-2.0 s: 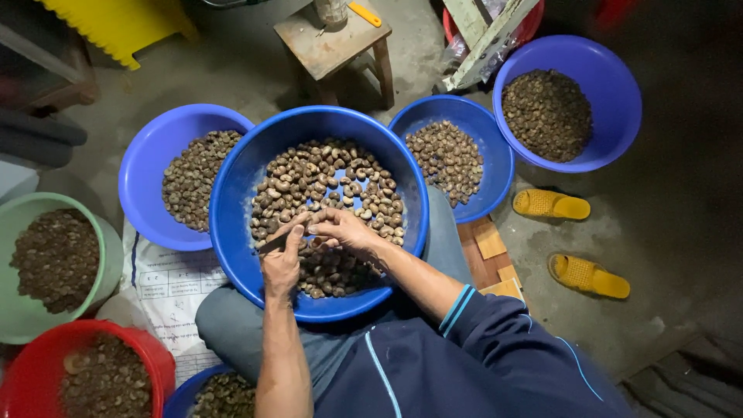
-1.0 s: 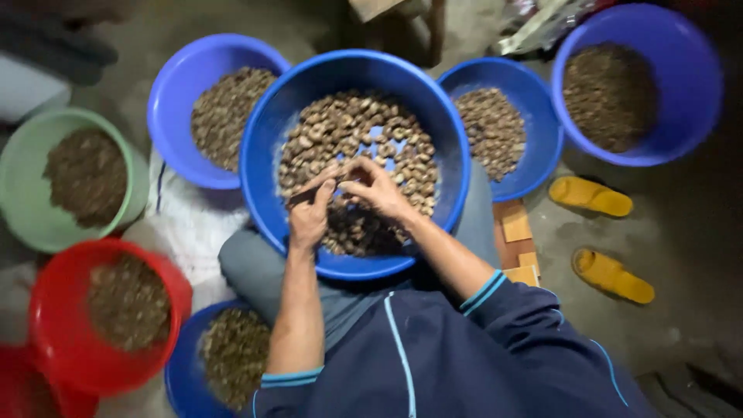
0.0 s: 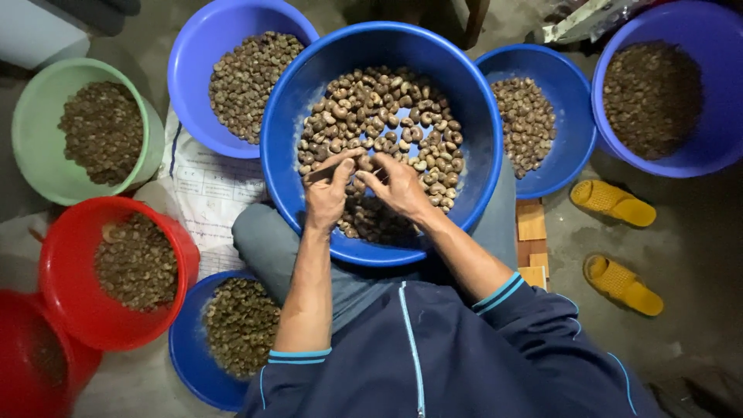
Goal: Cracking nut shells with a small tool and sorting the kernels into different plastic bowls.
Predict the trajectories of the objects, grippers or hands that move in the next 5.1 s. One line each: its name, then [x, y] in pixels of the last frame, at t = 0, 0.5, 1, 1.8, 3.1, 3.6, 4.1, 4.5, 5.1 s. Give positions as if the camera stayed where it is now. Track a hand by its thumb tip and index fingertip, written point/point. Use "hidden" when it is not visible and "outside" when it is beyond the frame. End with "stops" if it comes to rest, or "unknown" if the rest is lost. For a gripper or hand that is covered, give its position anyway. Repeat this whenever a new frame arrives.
small dark knife: [325, 173] [320, 170] [315, 169] [325, 174] [326, 173] [322, 173] [321, 178] [313, 171] [311, 169]
brown cashew nut: [363, 163] [511, 114] hidden hidden hidden hidden hidden hidden hidden
brown cashew nut: hidden hidden hidden [359, 159] [360, 159] [358, 154] [363, 154] [524, 119] hidden
left hand: [355, 162]/[362, 155] [343, 158]/[348, 151] [339, 156]/[344, 149] [352, 159]/[356, 153] [352, 160]/[354, 155] [348, 161]/[352, 156] [348, 165]/[354, 156] [335, 158]/[341, 151] [332, 154]/[337, 147]
right hand: [361, 174]/[368, 165] [499, 122]/[505, 112] [406, 164]/[403, 140] [368, 154]/[364, 147] [363, 169]/[360, 148] [362, 163]/[362, 153] [375, 159]/[368, 155] [519, 126]/[529, 115] [426, 151]/[426, 137]

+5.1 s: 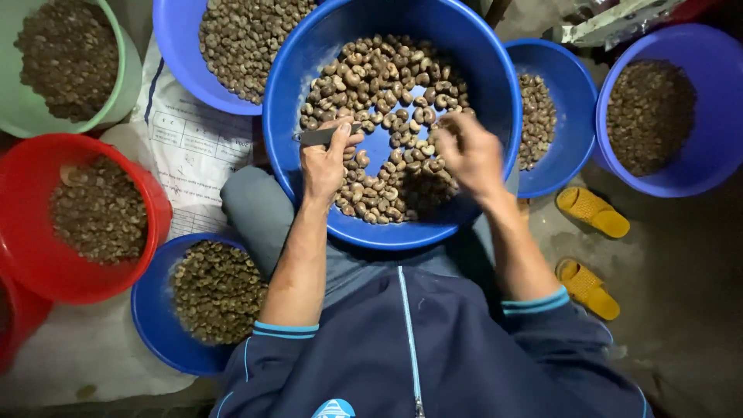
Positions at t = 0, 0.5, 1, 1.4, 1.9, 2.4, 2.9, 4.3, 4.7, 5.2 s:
small dark knife: [320, 136] [341, 143] [345, 149] [341, 148] [342, 144] [330, 142] [331, 145] [298, 149] [303, 150] [309, 153]
left hand: [347, 123]/[352, 116] [366, 137]/[370, 129] [373, 138]/[379, 132] [370, 138]/[377, 130] [370, 138]/[375, 132] [363, 134]/[370, 127] [364, 133]/[369, 125] [322, 135]/[329, 127] [325, 135]/[332, 127] [341, 142]/[344, 134]
right hand: [442, 135]/[445, 121] [385, 150]/[382, 147] [378, 142]/[382, 121] [375, 140]/[381, 117] [377, 141]/[381, 117] [375, 141]/[376, 118] [375, 143]/[376, 124] [371, 158]/[370, 142] [360, 164]/[361, 154] [349, 147]/[351, 134]

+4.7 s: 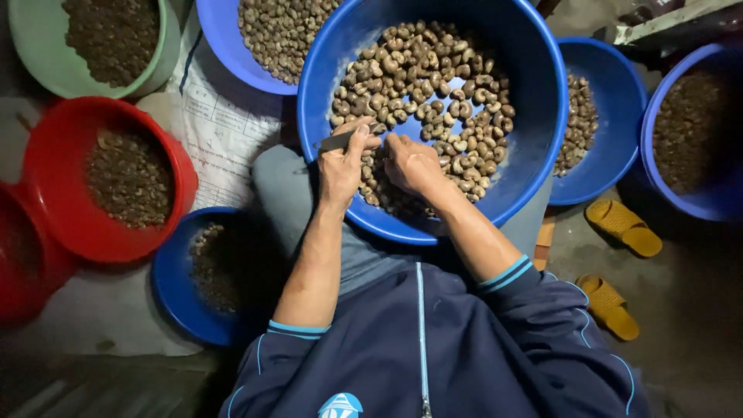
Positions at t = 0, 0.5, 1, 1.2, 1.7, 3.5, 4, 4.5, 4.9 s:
small dark knife: [339, 140] [344, 144] [346, 148] [343, 149] [345, 144] hidden hidden hidden [356, 173]
left hand: [363, 128]/[370, 119] [378, 136]/[381, 128] [378, 134]/[382, 127] [373, 135]/[378, 124] [376, 136]/[383, 128] unknown
right hand: [391, 159]/[394, 148] [384, 141]/[387, 127] [385, 148]/[388, 121] [386, 147]/[389, 121] [389, 143]/[387, 118] [414, 161]/[438, 143] [409, 165]/[429, 138] [471, 167]/[491, 140] [597, 164]/[647, 156]

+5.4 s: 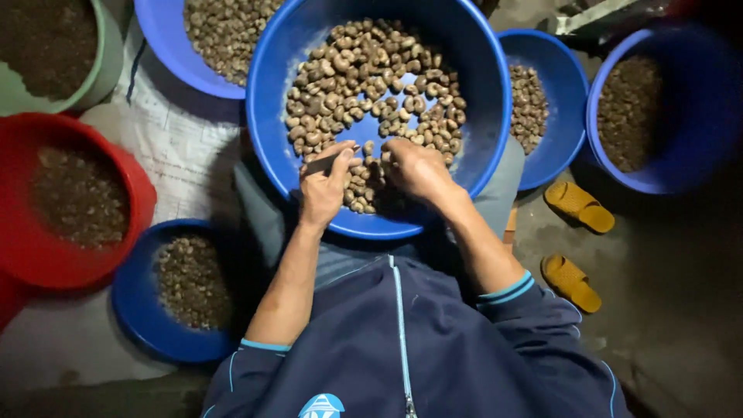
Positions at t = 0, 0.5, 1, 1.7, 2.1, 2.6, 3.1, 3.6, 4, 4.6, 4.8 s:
left hand: [349, 153]/[353, 146] [351, 152]/[356, 145] [367, 154]/[374, 147] stops
right hand: [392, 162]/[388, 151] [375, 176]/[367, 163] [381, 152]/[381, 141] [380, 162]/[381, 146] [378, 165]/[383, 156] [559, 115]/[574, 107] [420, 137]/[421, 135] [408, 148]/[411, 142] [379, 155]/[381, 137] [375, 157]/[375, 142] [373, 160]/[374, 145]

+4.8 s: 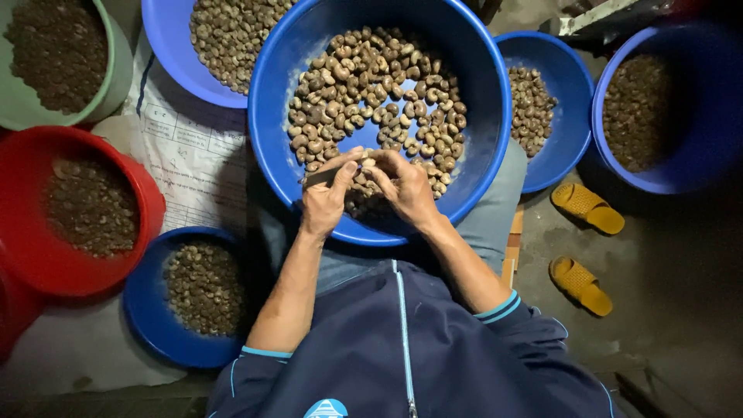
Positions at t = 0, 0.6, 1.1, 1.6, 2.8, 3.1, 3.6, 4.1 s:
brown cashew nut: [368, 165] [406, 143] hidden hidden hidden hidden hidden hidden
right hand: [366, 169]/[367, 154] [406, 154]/[411, 145] [508, 122]/[516, 105] [379, 197]/[375, 184] [378, 171]/[381, 143] [374, 174]/[377, 145] [369, 179]/[373, 150] [365, 177]/[371, 147]

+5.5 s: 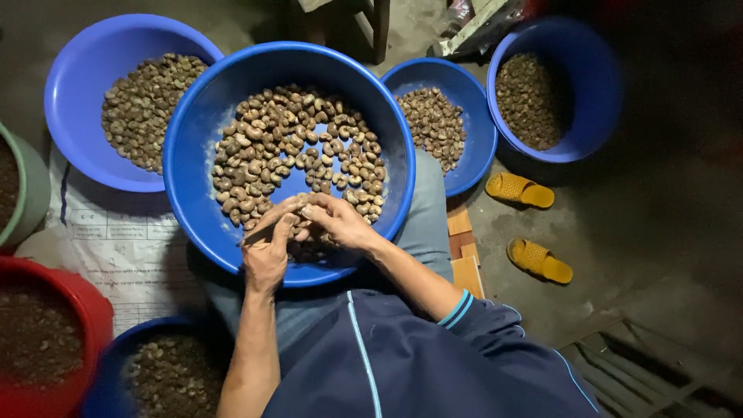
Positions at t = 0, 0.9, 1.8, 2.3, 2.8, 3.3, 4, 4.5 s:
brown cashew nut: [302, 208] [430, 124] hidden hidden hidden hidden hidden hidden
left hand: [291, 214]/[296, 205] [282, 217]/[287, 208] [282, 217]/[286, 208] [278, 212]/[282, 202] [289, 214]/[293, 207] stops
right hand: [305, 211]/[298, 206] [429, 131]/[435, 117] [322, 198]/[318, 191] [307, 194]/[301, 188] [301, 219]/[295, 197] stops

